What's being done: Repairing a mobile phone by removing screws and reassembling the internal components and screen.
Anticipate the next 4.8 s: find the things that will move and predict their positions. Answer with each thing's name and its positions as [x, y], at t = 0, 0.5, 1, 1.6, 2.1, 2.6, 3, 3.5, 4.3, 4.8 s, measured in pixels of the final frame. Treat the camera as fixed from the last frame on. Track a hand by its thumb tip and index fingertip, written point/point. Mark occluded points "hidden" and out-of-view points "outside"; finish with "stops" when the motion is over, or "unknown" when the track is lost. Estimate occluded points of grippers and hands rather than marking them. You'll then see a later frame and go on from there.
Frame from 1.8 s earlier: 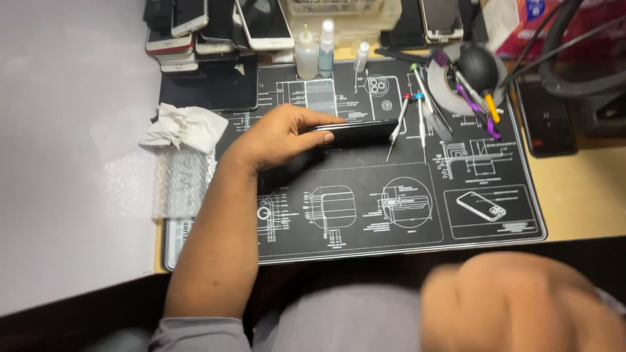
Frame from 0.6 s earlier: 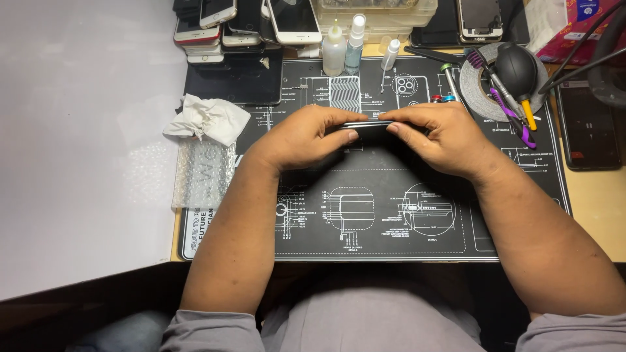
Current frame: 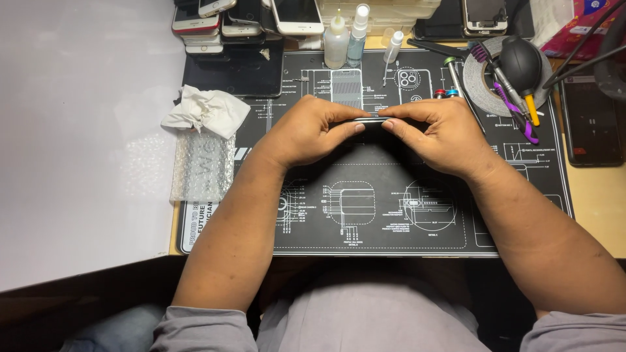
left hand: [362, 126]/[375, 112] [365, 126]/[375, 113] [354, 108]/[368, 119] [350, 112]/[358, 125] [356, 134]/[362, 124] [354, 117]/[364, 117] [350, 106]/[350, 126] [348, 102]/[365, 112] [352, 128]/[366, 122] [355, 114]/[371, 114]
right hand: [388, 122]/[379, 114] [383, 124]/[375, 114] [394, 122]/[386, 116] [390, 125]/[389, 124] [389, 118]/[388, 113] [386, 115]/[386, 102] [384, 115]/[385, 103] [382, 123]/[391, 110] stops

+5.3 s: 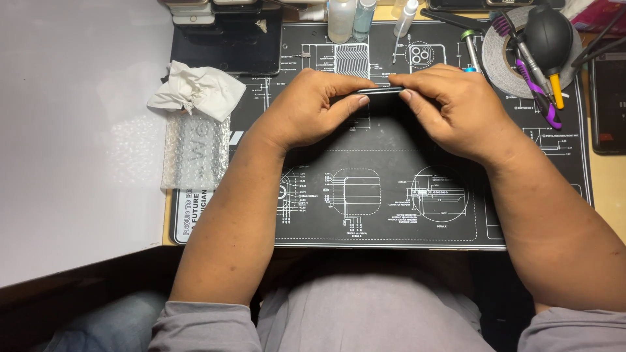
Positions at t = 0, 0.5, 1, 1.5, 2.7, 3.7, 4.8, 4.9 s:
black smartphone: [379, 95] [380, 100] [378, 100] [378, 96] [387, 97] [398, 95] [390, 99] [367, 105]
left hand: [365, 100]/[380, 90] [374, 105]/[389, 97] [375, 107]/[391, 91] [373, 103]/[386, 89] [368, 98]/[384, 83] [386, 77]/[392, 72] [385, 70]/[393, 65] [364, 57]/[371, 57]
right hand: [404, 94]/[390, 79] [396, 100]/[390, 91] [394, 98]/[384, 91] [401, 94]/[389, 86] [408, 96]/[400, 84] [426, 85]/[414, 71] [432, 70]/[416, 61] [449, 54]/[429, 47]

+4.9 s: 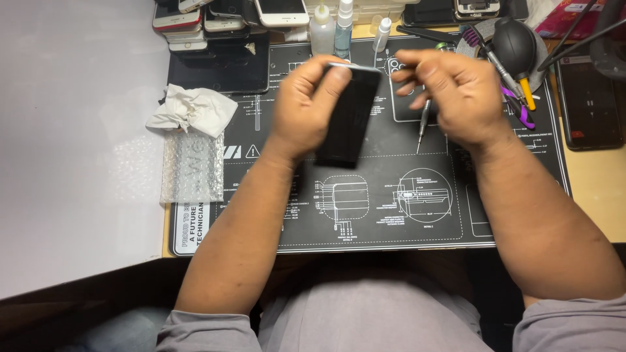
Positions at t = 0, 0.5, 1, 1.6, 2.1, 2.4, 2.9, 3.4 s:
black smartphone: [348, 115] [316, 145] [327, 158] stops
gray metal pen-shaped tool: [499, 68] [499, 68] [499, 68] [499, 68] [499, 68] [499, 68] [490, 61] [430, 55]
left hand: [342, 72]/[350, 72] [334, 104]/[331, 119] [351, 119]/[334, 137] [349, 118]/[330, 136] [349, 117]/[327, 135] [349, 118]/[330, 137] [339, 121]/[332, 135] [339, 119]/[332, 135]
right hand: [419, 67]/[402, 61] [452, 65]/[456, 71] [463, 77]/[467, 84] [473, 76]/[480, 87] [472, 102]/[476, 108] [478, 84]/[484, 90] [484, 63]/[495, 51] [453, 33]/[460, 34]

